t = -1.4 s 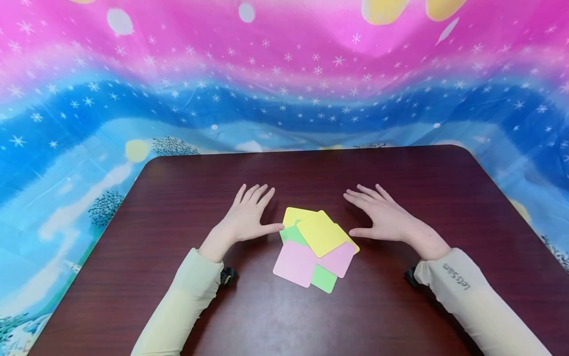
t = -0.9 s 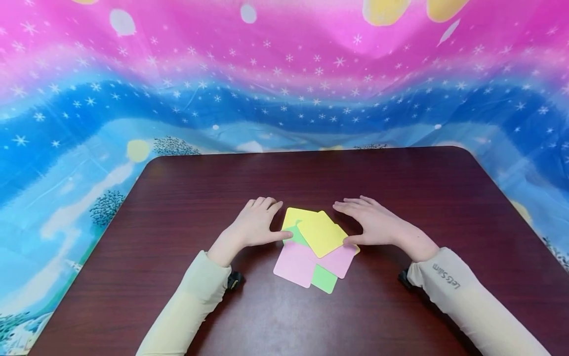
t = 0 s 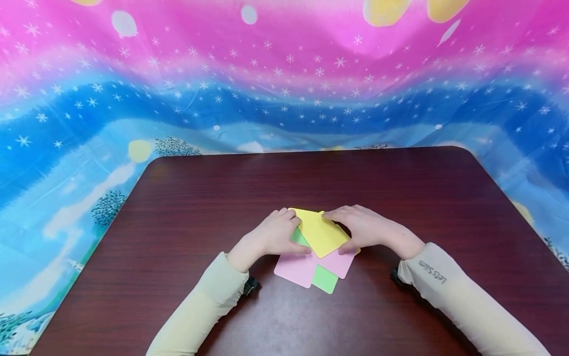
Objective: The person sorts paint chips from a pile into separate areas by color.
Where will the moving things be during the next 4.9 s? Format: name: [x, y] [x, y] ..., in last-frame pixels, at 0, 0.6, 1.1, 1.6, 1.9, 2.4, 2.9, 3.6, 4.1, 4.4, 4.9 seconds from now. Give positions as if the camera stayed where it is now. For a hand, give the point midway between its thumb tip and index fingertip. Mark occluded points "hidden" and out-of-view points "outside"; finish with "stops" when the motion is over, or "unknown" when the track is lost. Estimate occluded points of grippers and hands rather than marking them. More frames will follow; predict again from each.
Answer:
yellow paint chip: [323, 233] [321, 233] [319, 232] [319, 232] [317, 229] [312, 225] [305, 220] [297, 209] [291, 203] [287, 199] [280, 195]
left hand: [306, 241] [306, 243] [309, 241] [307, 239] [307, 238] [303, 231] [296, 223] [289, 212] [284, 205] [279, 201] [272, 197]
right hand: [333, 234] [331, 235] [327, 235] [325, 235] [325, 233] [322, 229] [316, 222] [309, 213] [303, 206] [299, 202] [291, 199]

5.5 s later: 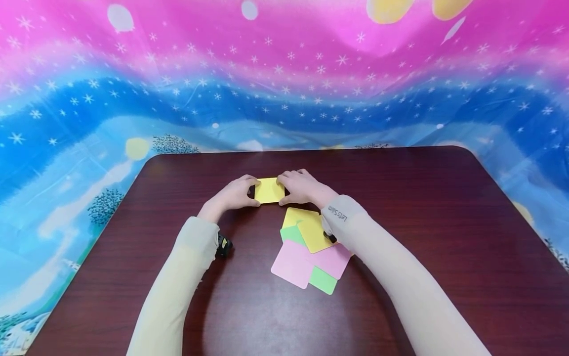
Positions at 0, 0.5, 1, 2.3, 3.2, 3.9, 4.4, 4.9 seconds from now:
left hand: [262, 192] [261, 191] [262, 192] [266, 191] [289, 204] [303, 220] [310, 233] [310, 238]
right hand: [280, 193] [278, 192] [278, 192] [280, 192] [298, 202] [317, 218] [328, 229] [330, 231]

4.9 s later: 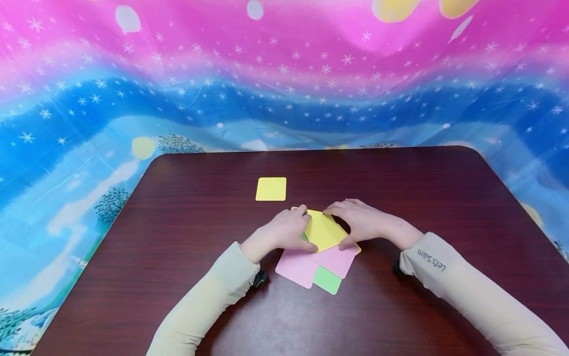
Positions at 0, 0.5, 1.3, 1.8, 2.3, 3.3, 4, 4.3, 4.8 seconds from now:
yellow paint chip: [325, 231] [323, 231] [310, 219] [296, 208] [286, 201] [277, 192] [271, 189] stops
left hand: [314, 238] [315, 239] [304, 221] [291, 210] [281, 204] [273, 196] [264, 194] stops
right hand: [334, 231] [333, 231] [322, 219] [308, 208] [298, 202] [288, 195] [281, 193] stops

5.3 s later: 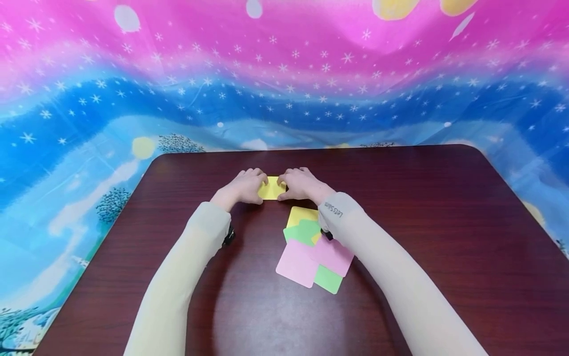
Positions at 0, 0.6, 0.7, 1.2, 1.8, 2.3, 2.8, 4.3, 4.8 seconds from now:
left hand: [267, 193] [279, 196] [281, 198] [288, 207] [300, 219] [309, 228] [322, 241] [333, 250] [334, 248]
right hand: [280, 192] [289, 195] [292, 195] [303, 198] [319, 208] [334, 218] [344, 231] [348, 257] [348, 257]

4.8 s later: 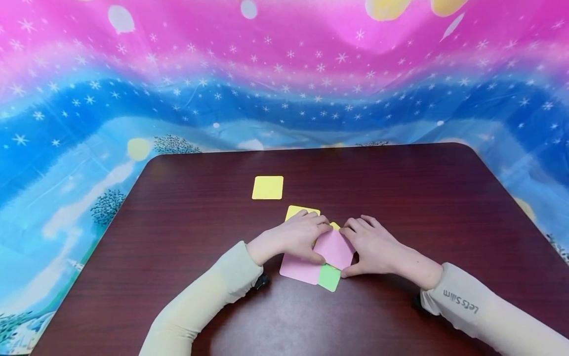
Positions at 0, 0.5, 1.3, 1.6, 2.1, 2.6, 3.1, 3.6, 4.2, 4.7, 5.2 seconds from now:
pink paint chip: [334, 249] [329, 238] [321, 220] [318, 210] [313, 197] [309, 191] stops
left hand: [331, 246] [326, 237] [315, 222] [311, 212] [306, 200] [302, 194] [302, 192] [302, 189] [302, 191] [301, 190] [306, 199]
right hand: [344, 255] [340, 243] [332, 223] [328, 213] [323, 202] [318, 196] [317, 194] [315, 192] [315, 194] [316, 195] [326, 203]

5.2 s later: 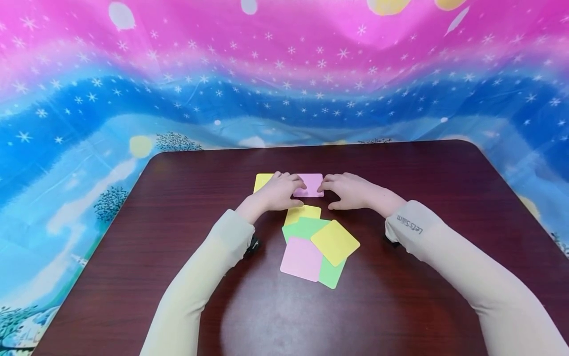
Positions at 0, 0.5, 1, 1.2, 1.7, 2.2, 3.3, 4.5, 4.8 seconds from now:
yellow paint chip: [335, 243] [335, 243] [335, 243] [335, 243] [336, 243] [336, 244] [337, 241] [319, 219] [313, 213]
left hand: [307, 197] [309, 207] [322, 225] [323, 234] [324, 244] [327, 251] [328, 249] [311, 222] [303, 218]
right hand: [327, 201] [334, 214] [342, 235] [345, 238] [344, 240] [345, 241] [346, 239] [330, 218] [325, 211]

